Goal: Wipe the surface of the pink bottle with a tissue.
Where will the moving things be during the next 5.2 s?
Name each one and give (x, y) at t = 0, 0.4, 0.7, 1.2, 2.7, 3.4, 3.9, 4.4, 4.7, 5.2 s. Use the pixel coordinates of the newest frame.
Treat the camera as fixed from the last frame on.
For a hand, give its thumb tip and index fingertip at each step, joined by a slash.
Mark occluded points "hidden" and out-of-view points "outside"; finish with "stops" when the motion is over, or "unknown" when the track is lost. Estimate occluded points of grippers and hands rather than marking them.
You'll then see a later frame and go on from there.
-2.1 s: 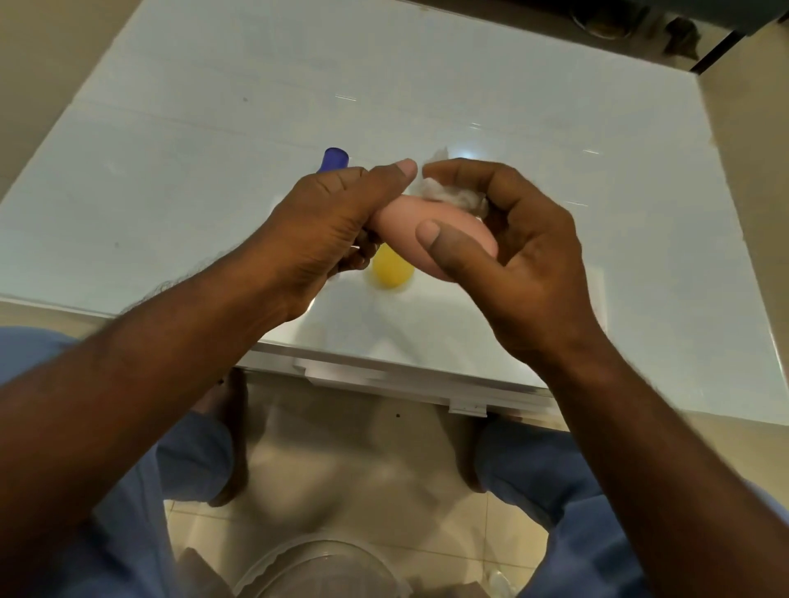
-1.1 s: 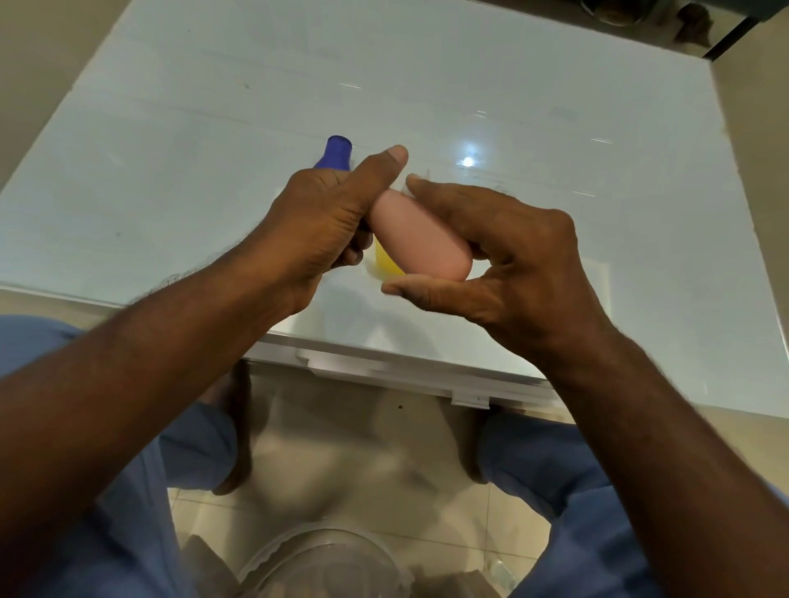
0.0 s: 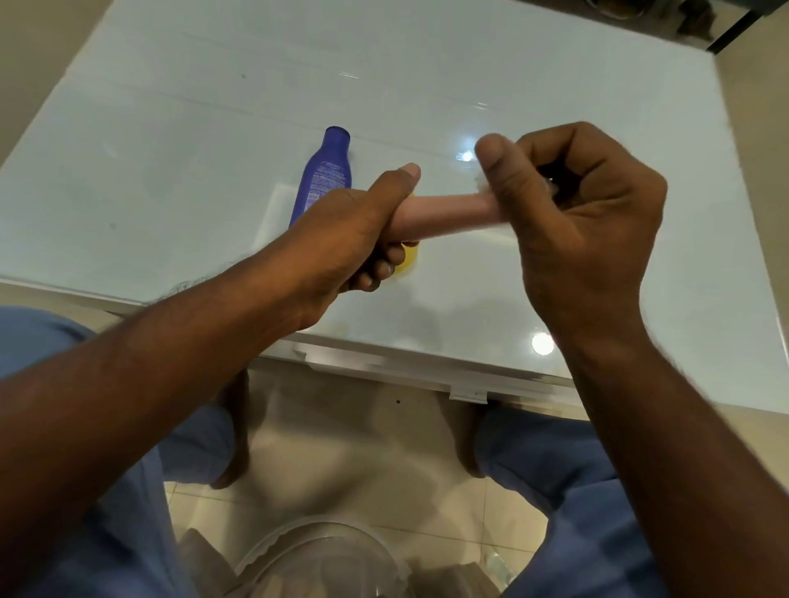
pink bottle: (446, 215) (449, 217) (482, 219) (469, 202) (443, 185) (427, 178) (426, 186) (440, 209) (453, 215) (441, 265)
white tissue: (485, 185) (471, 186) (511, 180) (578, 125) (441, 211) (462, 193) (465, 186) (471, 196) (475, 162) (443, 206)
left hand: (409, 168)/(411, 231) (413, 163)/(413, 213) (443, 203)/(445, 232) (435, 217)/(441, 239) (419, 184)/(410, 214) (428, 201)/(414, 159) (427, 210)/(424, 155) (448, 224)/(441, 178) (442, 197)/(431, 170) (452, 232)/(461, 197)
right hand: (495, 145)/(500, 176) (500, 151)/(469, 200) (527, 136)/(524, 178) (587, 135)/(590, 107) (447, 216)/(441, 201) (466, 198)/(472, 180) (474, 192)/(470, 173) (473, 196)/(462, 182) (496, 165)/(493, 138) (489, 203)/(448, 182)

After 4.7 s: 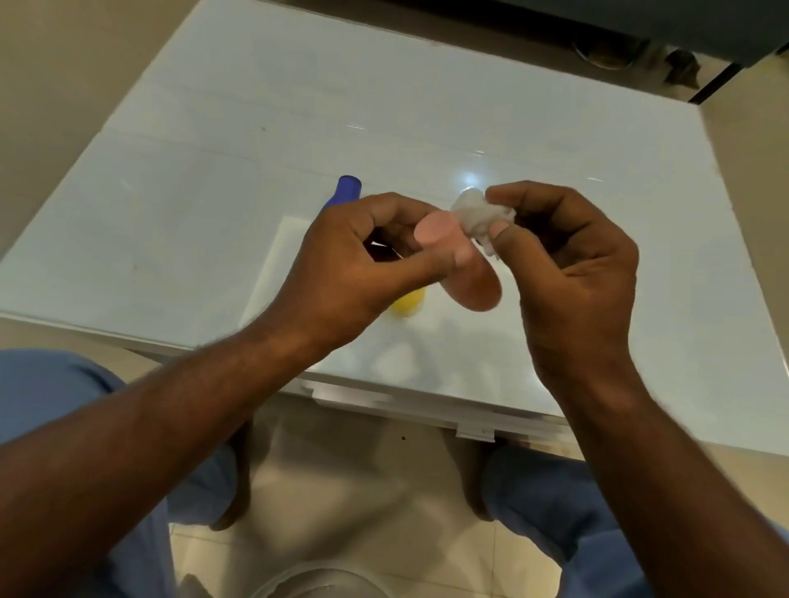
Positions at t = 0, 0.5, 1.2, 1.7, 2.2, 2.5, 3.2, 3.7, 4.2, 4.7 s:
pink bottle: (461, 264) (450, 310) (433, 265) (422, 259) (419, 259) (413, 255) (417, 243) (407, 233) (426, 267) (431, 263)
white tissue: (481, 217) (451, 256) (478, 224) (500, 223) (450, 230) (437, 281) (445, 277) (434, 274) (448, 254) (455, 249)
left hand: (450, 249)/(440, 222) (460, 280)/(468, 247) (408, 221)/(429, 203) (394, 220)/(427, 191) (398, 213)/(427, 197) (397, 211)/(417, 193) (399, 204)/(413, 178) (392, 196)/(406, 170) (414, 224)/(433, 199) (415, 218)/(435, 191)
right hand: (501, 220)/(498, 196) (494, 252)/(456, 235) (490, 231)/(493, 213) (516, 224)/(500, 208) (453, 245)/(468, 206) (436, 279)/(446, 269) (438, 275)/(456, 282) (440, 278)/(452, 278) (455, 257)/(463, 257) (464, 255)/(473, 257)

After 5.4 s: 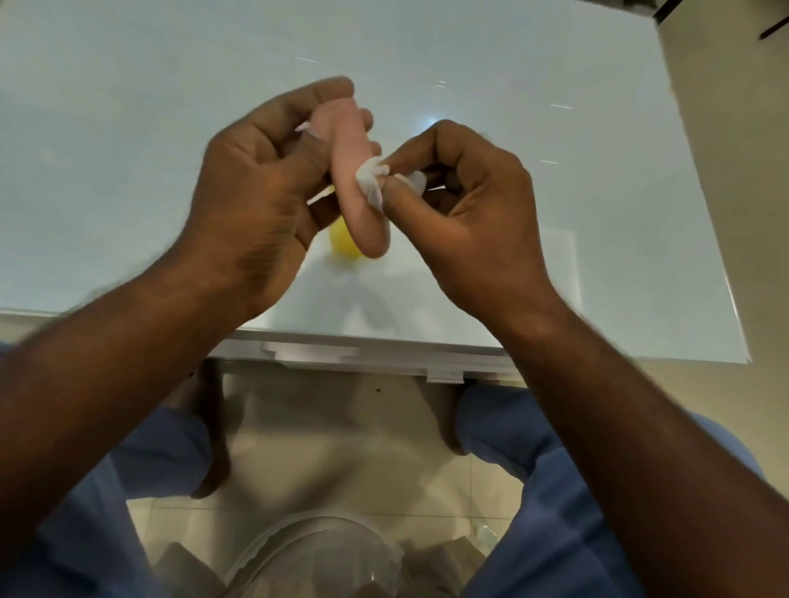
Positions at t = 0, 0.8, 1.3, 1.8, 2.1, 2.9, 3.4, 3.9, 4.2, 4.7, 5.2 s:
pink bottle: (353, 179) (364, 204) (364, 207) (340, 162) (342, 151) (336, 143) (368, 209) (295, 66) (368, 107) (336, 122) (364, 125)
white tissue: (380, 180) (378, 178) (377, 183) (380, 198) (388, 189) (399, 189) (396, 198) (397, 180) (389, 166) (383, 181) (396, 172)
left hand: (324, 131)/(337, 100) (348, 149)/(358, 120) (347, 148)/(350, 136) (308, 106)/(310, 106) (306, 90)/(309, 93) (283, 75)/(294, 85) (359, 167)/(346, 152) (243, 53)/(301, 88) (282, 72)/(325, 105) (342, 135)/(367, 170) (369, 171)/(390, 183)
right hand: (385, 183)/(396, 185) (384, 182)/(396, 187) (384, 184)/(396, 190) (388, 199)/(399, 199) (397, 195)/(408, 197) (399, 196)/(410, 197) (387, 198)/(396, 189) (409, 180)/(416, 179) (412, 152)/(417, 145) (397, 175)/(402, 163) (409, 163)/(412, 153)

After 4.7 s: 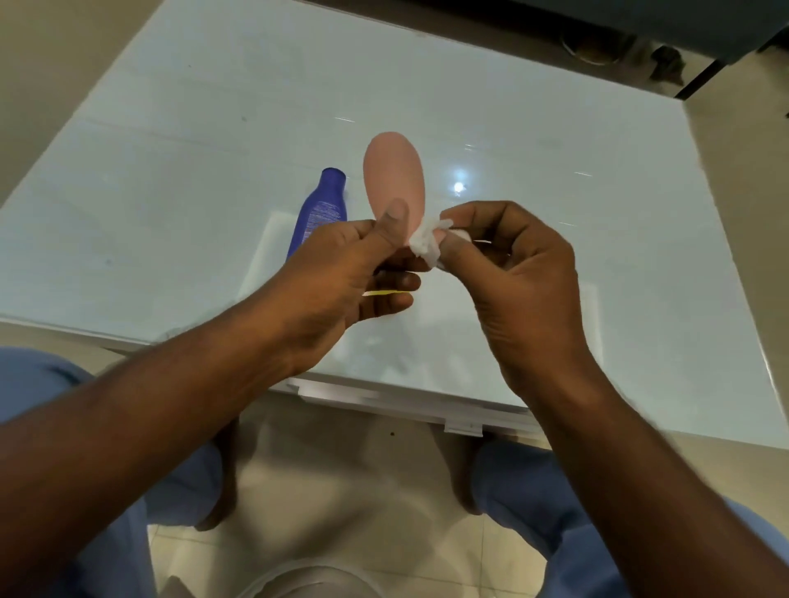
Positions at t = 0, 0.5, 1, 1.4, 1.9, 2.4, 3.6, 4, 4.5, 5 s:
pink bottle: (394, 191) (420, 195) (476, 296) (434, 216) (433, 267) (432, 261) (431, 266) stops
white tissue: (430, 243) (443, 237) (491, 203) (503, 202) (444, 235) (448, 225) (449, 230) stops
left hand: (401, 205)/(415, 232) (421, 237)/(436, 245) (460, 323)/(447, 319) (403, 195)/(405, 206) (420, 214)/(427, 222) (405, 203)/(421, 212) stops
right hand: (444, 239)/(449, 229) (456, 231)/(460, 221) (510, 199)/(511, 181) (526, 203)/(524, 183) (450, 231)/(463, 201) (447, 232)/(460, 194) (447, 233)/(455, 204) stops

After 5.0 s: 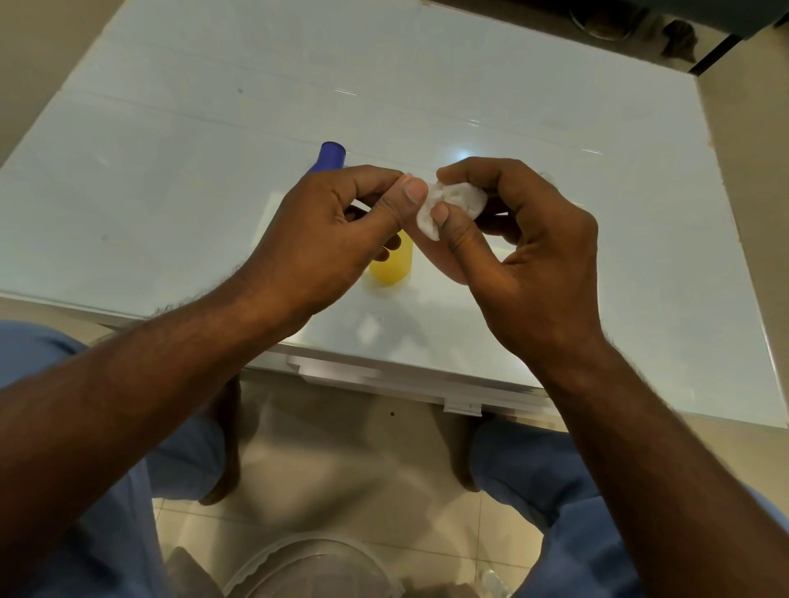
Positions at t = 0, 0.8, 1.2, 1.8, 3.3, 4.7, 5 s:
pink bottle: (433, 243) (432, 243) (432, 243) (431, 244) (459, 178) (447, 194) (426, 195)
white tissue: (450, 205) (449, 204) (450, 204) (449, 205) (533, 141) (531, 164) (452, 195)
left hand: (411, 176)/(424, 182) (410, 176)/(427, 182) (411, 174)/(425, 179) (411, 175)/(425, 181) (395, 168)/(410, 196) (403, 195)/(417, 227) (402, 195)/(414, 235)
right hand: (449, 207)/(455, 178) (451, 207)/(455, 180) (449, 207)/(454, 180) (450, 207)/(455, 180) (536, 153)/(535, 133) (522, 172)/(521, 144) (435, 231)/(459, 155)

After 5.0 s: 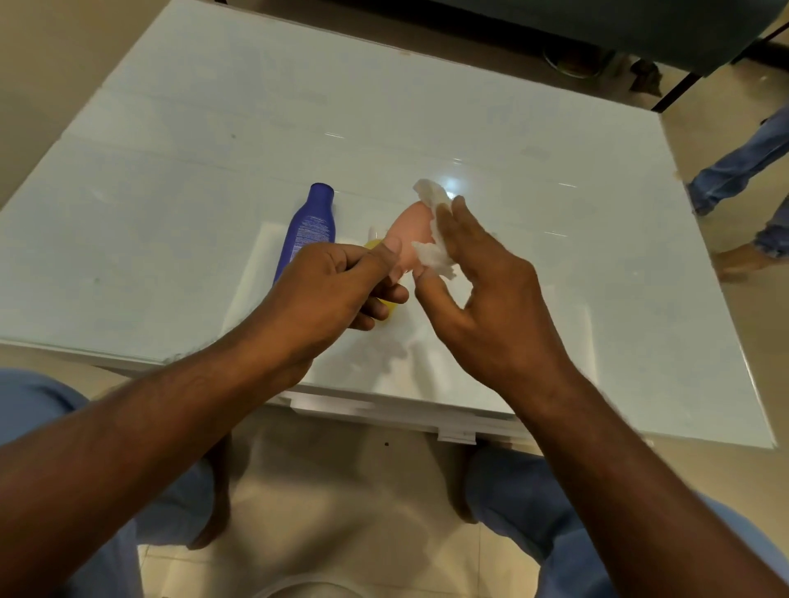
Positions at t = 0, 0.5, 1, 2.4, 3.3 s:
pink bottle: (411, 235) (424, 255) (410, 264) (427, 250) (432, 254)
white tissue: (435, 234) (449, 249) (427, 256) (461, 240) (458, 231)
left hand: (388, 236)/(400, 272) (397, 248)/(408, 286) (401, 254)/(406, 295) (403, 255)/(409, 289) (443, 290)/(437, 283)
right hand: (420, 268)/(441, 198) (446, 254)/(449, 249) (433, 260)/(436, 254) (467, 253)/(461, 252) (430, 249)/(442, 257)

